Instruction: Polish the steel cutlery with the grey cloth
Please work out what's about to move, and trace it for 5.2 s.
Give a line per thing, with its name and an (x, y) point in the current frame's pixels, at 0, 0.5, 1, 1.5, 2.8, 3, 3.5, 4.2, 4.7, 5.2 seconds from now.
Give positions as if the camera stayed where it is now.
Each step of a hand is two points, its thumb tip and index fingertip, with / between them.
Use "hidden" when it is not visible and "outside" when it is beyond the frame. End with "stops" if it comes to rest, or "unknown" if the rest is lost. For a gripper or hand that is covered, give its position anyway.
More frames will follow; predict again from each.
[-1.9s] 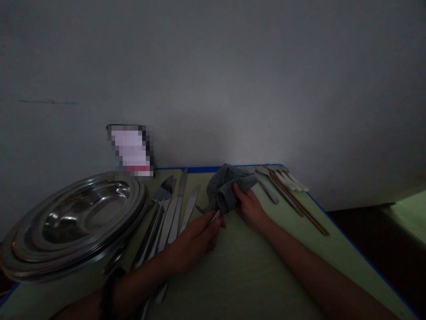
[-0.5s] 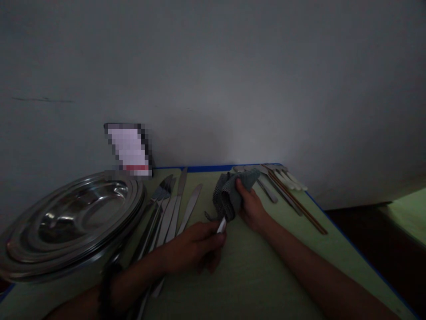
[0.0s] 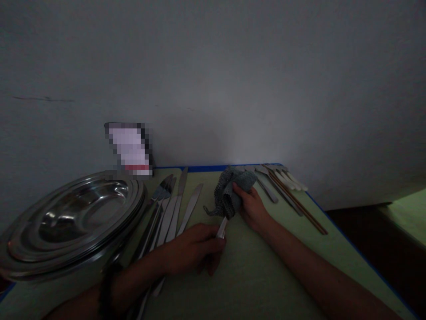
steel spoon: (224, 221) (225, 216) (221, 215) (228, 215) (221, 213) (221, 210) (222, 202) (220, 208) (225, 192) (225, 207)
left hand: (229, 242)/(221, 264) (228, 231)/(224, 252) (226, 227)/(223, 247) (228, 242)/(222, 256) (223, 221)/(216, 238) (223, 222)/(217, 238) (224, 219)/(220, 238) (223, 219)/(217, 235) (221, 218)/(217, 236) (225, 223)/(218, 243)
right hand: (233, 183)/(232, 181) (243, 177)/(234, 178) (237, 179)/(231, 180) (242, 179)/(232, 182) (232, 184)/(226, 187) (226, 193)/(223, 189) (229, 187)/(223, 188) (227, 189)/(223, 187) (217, 211)/(218, 186) (235, 179)/(230, 179)

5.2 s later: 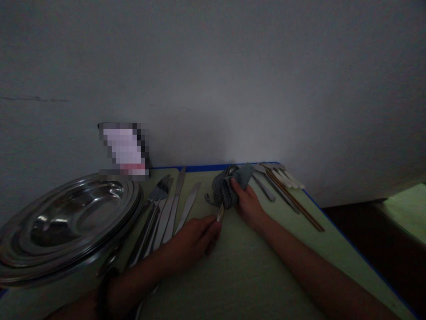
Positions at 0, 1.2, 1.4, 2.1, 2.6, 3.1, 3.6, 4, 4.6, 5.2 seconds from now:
grey cloth: (228, 186) (230, 187) (230, 185) (234, 188) (233, 189) (229, 191) (234, 186) (239, 186) (232, 191) (228, 194)
left hand: (222, 223)/(215, 243) (219, 220)/(221, 231) (219, 220)/(221, 232) (220, 224)/(222, 235) (218, 221)/(220, 233) (213, 214)/(213, 227) (215, 217)/(214, 228) (217, 219)/(216, 230) (217, 226)/(218, 232) (215, 222)/(219, 231)
right hand: (232, 179)/(227, 178) (226, 189)/(224, 185) (226, 189)/(225, 184) (235, 180)/(229, 188) (233, 180)/(226, 183) (229, 184)/(222, 184) (235, 182)/(230, 180) (239, 180)/(234, 176) (233, 180)/(225, 185) (227, 182)/(223, 187)

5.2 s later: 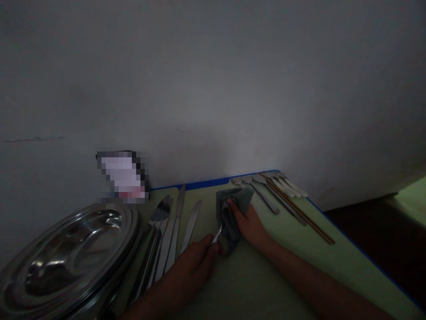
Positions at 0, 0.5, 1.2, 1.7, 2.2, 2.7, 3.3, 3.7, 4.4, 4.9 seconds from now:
grey cloth: (231, 212) (233, 210) (227, 205) (225, 205) (226, 207) (228, 211) (220, 217) (218, 210) (216, 209) (215, 215)
steel spoon: (220, 230) (218, 228) (217, 217) (216, 230) (218, 229) (207, 205) (195, 205) (197, 206) (194, 204) (197, 204)
left hand: (219, 246)/(225, 255) (218, 240)/(218, 255) (216, 234)/(218, 249) (218, 239)/(225, 246) (221, 241)/(226, 256) (207, 226)/(212, 243) (199, 219)/(205, 240) (200, 221)/(212, 235) (200, 221)/(207, 232) (202, 222)/(211, 230)
right hand: (229, 200)/(225, 204) (235, 203)/(231, 201) (235, 205)/(235, 197) (232, 203)/(230, 198) (234, 197)/(229, 198) (240, 200)/(232, 196) (226, 223)/(218, 205) (238, 209)/(230, 202) (222, 220)/(218, 211) (231, 214)/(221, 208)

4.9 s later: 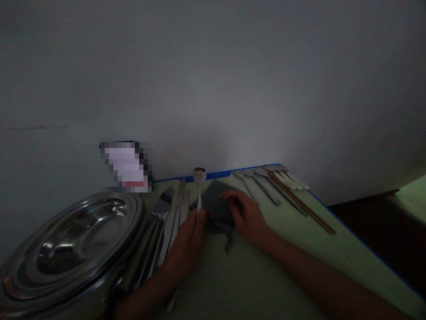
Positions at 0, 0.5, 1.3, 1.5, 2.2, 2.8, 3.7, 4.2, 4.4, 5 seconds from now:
grey cloth: (217, 204) (218, 205) (214, 203) (215, 203) (216, 209) (229, 192) (222, 197) (226, 192) (230, 188) (230, 202)
steel spoon: (200, 194) (205, 198) (196, 195) (198, 194) (207, 197) (218, 203) (216, 222) (219, 216) (219, 213) (222, 212)
left hand: (204, 211)/(213, 219) (208, 212)/(215, 220) (201, 210)/(208, 214) (201, 209)/(206, 218) (206, 212)/(214, 223) (213, 217)/(211, 240) (220, 228)/(220, 240) (218, 224)/(221, 239) (218, 222)/(218, 241) (220, 226)/(221, 244)
right hand: (232, 203)/(223, 198) (232, 196)/(232, 183) (218, 226)/(217, 216) (220, 215)/(216, 211) (227, 200)/(225, 186) (242, 186)/(243, 183) (232, 192)/(228, 188) (245, 183)/(244, 179) (250, 178)/(243, 176) (230, 195)/(227, 190)

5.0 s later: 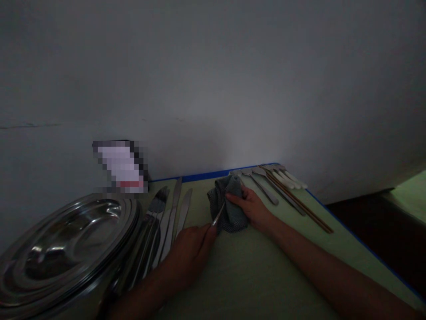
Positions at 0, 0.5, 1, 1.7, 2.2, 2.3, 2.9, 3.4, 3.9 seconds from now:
grey cloth: (228, 203) (228, 205) (228, 203) (230, 201) (229, 205) (229, 206) (231, 205) (228, 209) (231, 233)
steel spoon: (219, 213) (217, 218) (218, 214) (218, 218) (224, 228) (223, 227) (225, 226) (223, 203) (212, 220)
left hand: (217, 227)/(219, 245) (217, 227)/(216, 248) (217, 228)/(216, 246) (217, 227)/(216, 244) (225, 248)/(224, 257) (225, 246)/(224, 256) (224, 244)/(223, 257) (218, 226)/(215, 246) (205, 209)/(208, 228)
right hand: (227, 195)/(225, 190) (231, 188)/(228, 197) (227, 194)/(226, 190) (235, 182)/(231, 186) (232, 188)/(227, 192) (230, 190)/(225, 192) (237, 184)/(230, 191) (224, 196)/(221, 205) (220, 227)/(226, 236)

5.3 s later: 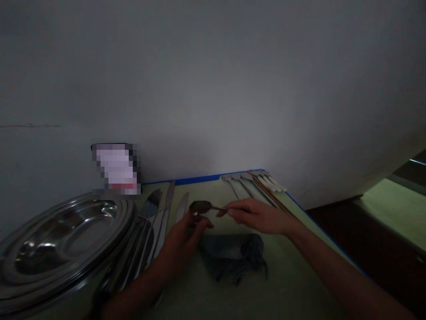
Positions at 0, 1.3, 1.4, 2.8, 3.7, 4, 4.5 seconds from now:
grey cloth: (232, 254) (234, 257) (234, 258) (208, 217) (209, 218) (210, 217) (218, 220)
steel spoon: (216, 208) (232, 186) (232, 186) hidden hidden hidden hidden
steel table knife: (180, 214) (180, 214) (180, 214) (177, 234) (182, 233) (185, 217) (193, 203)
steel table knife: (164, 220) (164, 220) (164, 220) (164, 220) (165, 232) (167, 225) (167, 225)
left hand: (206, 221)/(210, 216) (214, 248)/(222, 241) (213, 247)/(221, 240) (180, 268)/(177, 236) (186, 256)/(185, 233) (177, 234)/(182, 234) (190, 220)/(193, 223)
right hand: (231, 211)/(221, 217) (236, 192)/(238, 193) (230, 195)/(232, 192) (209, 222)/(209, 214) (210, 221)/(209, 214) (209, 229)/(208, 210) (224, 200)/(216, 203)

